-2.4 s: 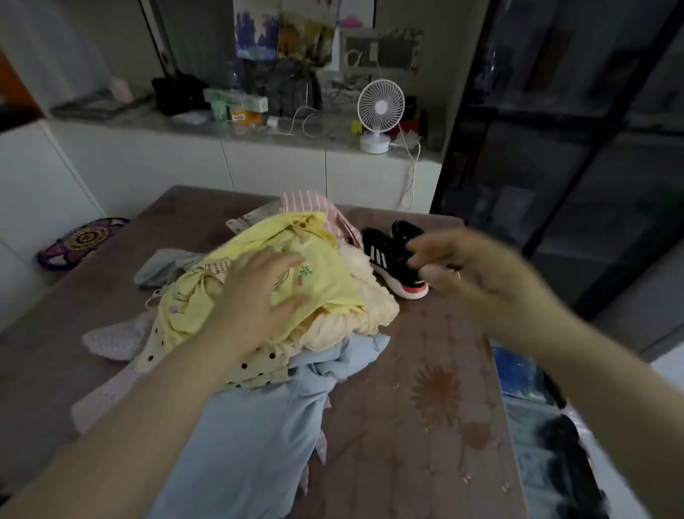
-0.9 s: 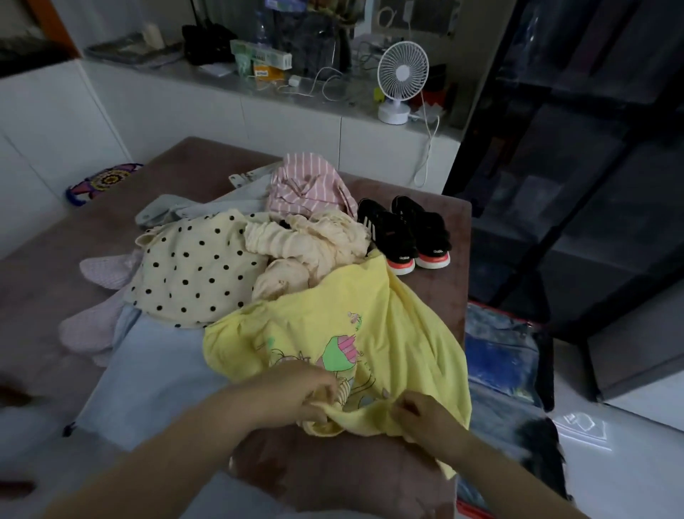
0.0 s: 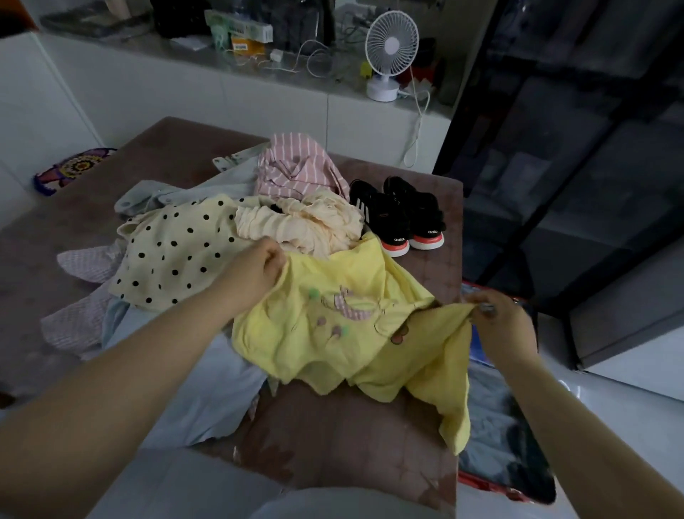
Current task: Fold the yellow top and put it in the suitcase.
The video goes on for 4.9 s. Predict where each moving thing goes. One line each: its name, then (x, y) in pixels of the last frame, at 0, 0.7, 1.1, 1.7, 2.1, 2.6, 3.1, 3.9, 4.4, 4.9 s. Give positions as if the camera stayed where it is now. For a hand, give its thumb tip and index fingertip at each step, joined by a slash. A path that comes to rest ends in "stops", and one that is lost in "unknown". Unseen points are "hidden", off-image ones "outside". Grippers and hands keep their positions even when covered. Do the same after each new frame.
yellow printed top: (347, 326) (360, 316) (374, 356) (370, 360) (371, 350) (366, 352) (366, 295) (371, 315) (383, 307) (389, 219)
left hand: (283, 255)/(282, 260) (245, 354)/(282, 326) (290, 390)/(310, 376) (384, 266)/(386, 236) (368, 240)/(369, 234) (339, 230)/(340, 223) (303, 127)/(300, 124) (214, 470)/(260, 420) (266, 372)/(257, 365) (316, 144)/(301, 137)
right hand: (476, 309)/(465, 297) (389, 372)/(387, 362) (436, 419)/(432, 421) (434, 383)/(427, 362) (430, 388)/(444, 376) (445, 374)/(447, 368) (500, 240)/(501, 246) (456, 453)/(434, 437) (492, 416)/(490, 421) (480, 204)/(491, 199)

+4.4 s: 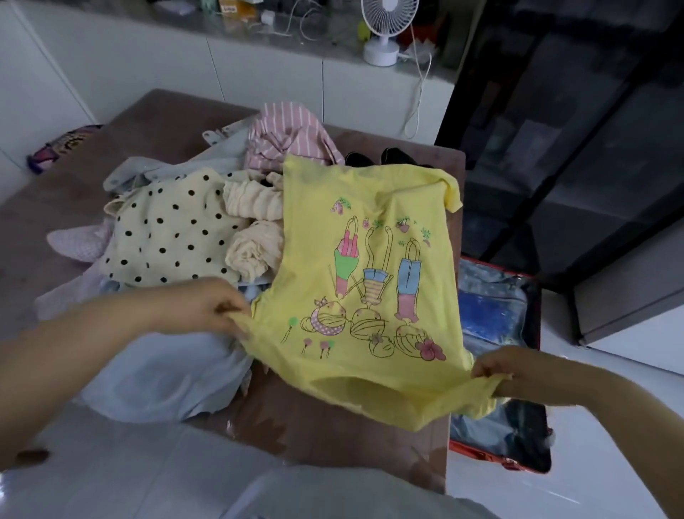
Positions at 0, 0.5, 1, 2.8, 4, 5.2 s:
yellow printed top: (369, 284) (381, 195) (379, 217) (362, 354) (364, 347) (314, 347)
left hand: (251, 350)/(242, 344) (303, 112)/(288, 105) (302, 249)/(313, 215) (259, 445)/(259, 435) (381, 424)/(398, 387) (267, 399)/(246, 388)
right hand: (483, 392)/(480, 397) (480, 175)/(492, 170) (429, 284)/(422, 268) (479, 416)/(461, 417) (471, 442)/(487, 397) (352, 465)/(328, 419)

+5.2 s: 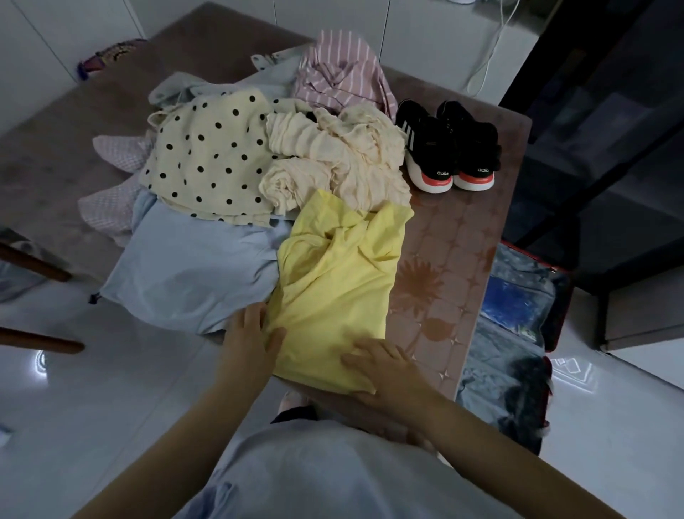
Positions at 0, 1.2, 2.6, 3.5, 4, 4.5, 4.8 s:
yellow printed top: (337, 291) (410, 332) (403, 325) (416, 315) (430, 325) (421, 311) (419, 316)
left hand: (284, 331)/(265, 317) (351, 350)/(349, 315) (332, 366)/(324, 322) (330, 375)/(335, 365) (387, 294)/(387, 294) (388, 284)/(367, 267) (379, 282)/(364, 267)
right hand: (356, 405)/(340, 361) (458, 290)/(466, 287) (435, 347)/(432, 313) (448, 404)/(432, 383) (506, 328)/(495, 351) (453, 335)/(482, 321) (455, 346)/(462, 324)

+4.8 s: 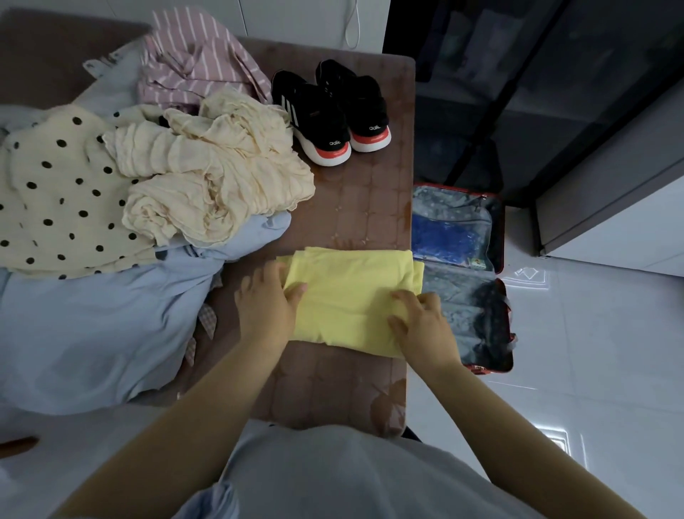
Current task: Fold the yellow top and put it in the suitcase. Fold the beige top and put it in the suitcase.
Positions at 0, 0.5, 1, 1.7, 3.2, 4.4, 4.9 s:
yellow printed top: (351, 300) (348, 295) (344, 290) (350, 296) (430, 281) (417, 287) (417, 287)
left hand: (300, 280)/(281, 268) (297, 336)/(308, 307) (302, 264)/(284, 254) (320, 282)/(286, 281) (416, 271)/(402, 262) (502, 253)/(473, 234) (335, 298)/(310, 260)
right hand: (393, 316)/(396, 291) (401, 358)/(387, 324) (400, 276)/(410, 283) (393, 298)/(413, 318) (451, 285)/(450, 290) (486, 270)/(479, 246) (374, 291)/(370, 261)

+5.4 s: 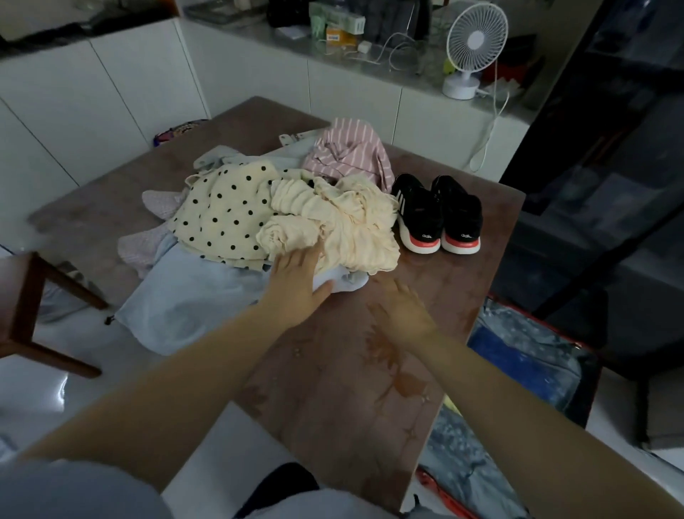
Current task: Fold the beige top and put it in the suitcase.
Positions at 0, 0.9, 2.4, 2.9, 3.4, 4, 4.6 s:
beige crinkled top with black trim: (337, 223) (337, 247) (361, 270) (359, 293) (346, 285) (338, 273) (336, 273)
left hand: (333, 280)/(318, 244) (330, 297)/(332, 301) (353, 314)/(366, 306) (288, 306)/(273, 283) (242, 167)/(244, 165) (300, 341)/(301, 318) (271, 311)/(288, 312)
right hand: (370, 302)/(371, 277) (355, 251)/(362, 225) (456, 351)/(455, 352) (413, 376)/(393, 353) (419, 395)/(400, 386) (393, 376)/(384, 360) (424, 381)/(403, 369)

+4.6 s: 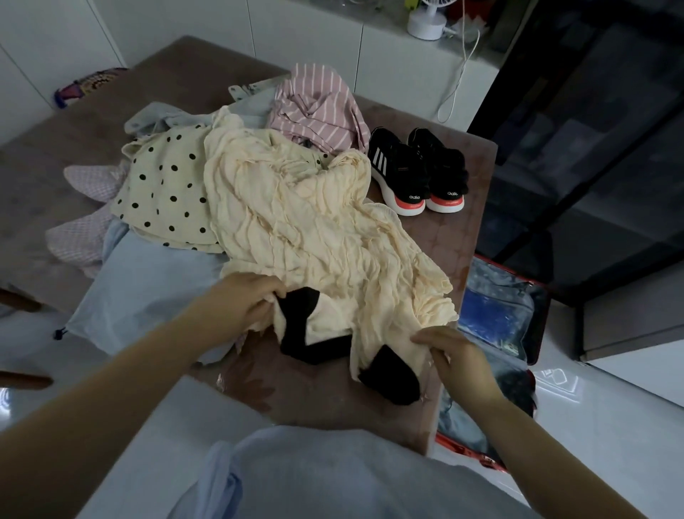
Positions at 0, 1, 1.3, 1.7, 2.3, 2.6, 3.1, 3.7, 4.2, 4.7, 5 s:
beige crinkled top with black trim: (326, 246) (329, 248) (326, 243) (320, 241) (336, 251) (335, 253) (313, 255) (312, 257) (307, 248) (310, 243) (316, 255)
left hand: (272, 302)/(287, 298) (341, 333)/(348, 313) (359, 356)/(364, 309) (331, 341)/(344, 322) (395, 357)/(397, 325) (393, 384)/(395, 355) (237, 317)/(202, 281) (241, 325)/(221, 285) (260, 289)/(259, 294) (272, 362)/(265, 327) (244, 394)/(255, 362)
right hand: (434, 347)/(412, 338) (435, 276)/(446, 289) (461, 180)/(461, 185) (434, 257)/(437, 260) (439, 348)/(440, 332) (449, 292)/(441, 299) (426, 328)/(389, 307) (350, 329)/(336, 298) (271, 316)/(262, 260) (346, 298)/(315, 289) (412, 341)/(379, 335)

